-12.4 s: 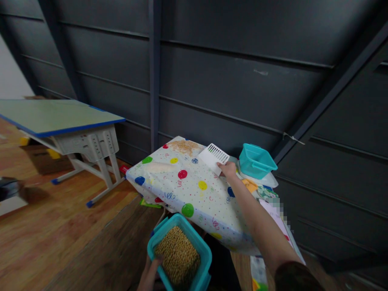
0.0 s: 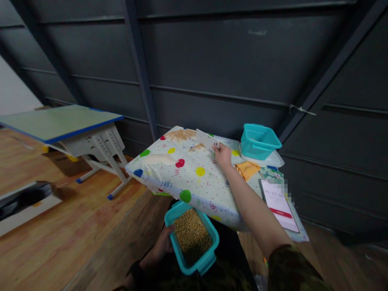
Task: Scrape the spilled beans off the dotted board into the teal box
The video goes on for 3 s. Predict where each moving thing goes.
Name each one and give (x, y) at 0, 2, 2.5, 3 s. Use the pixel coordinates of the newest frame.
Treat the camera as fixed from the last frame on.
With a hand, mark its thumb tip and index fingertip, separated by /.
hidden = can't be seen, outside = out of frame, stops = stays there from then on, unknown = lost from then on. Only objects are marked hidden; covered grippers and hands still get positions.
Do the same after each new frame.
white slotted plastic scraper: (207, 141) (202, 138) (199, 138) (195, 141)
right hand: (214, 146)/(213, 148) (213, 147)/(210, 145) (209, 146)/(206, 144) (204, 146)/(202, 147)

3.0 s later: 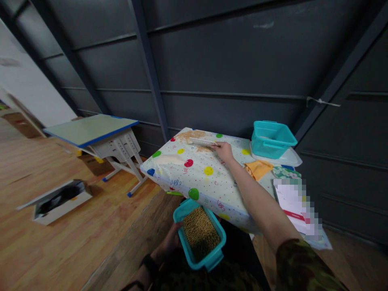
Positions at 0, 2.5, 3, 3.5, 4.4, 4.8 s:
white slotted plastic scraper: (203, 142) (200, 147) (202, 149) (204, 151) (202, 161) (200, 160)

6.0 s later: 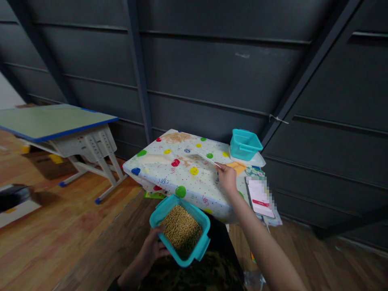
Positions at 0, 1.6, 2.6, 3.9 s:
white slotted plastic scraper: (205, 162) (198, 172) (196, 173) (200, 194)
right hand: (217, 167)/(213, 164) (210, 180)/(206, 176) (208, 180)/(204, 178) (210, 207)/(205, 204)

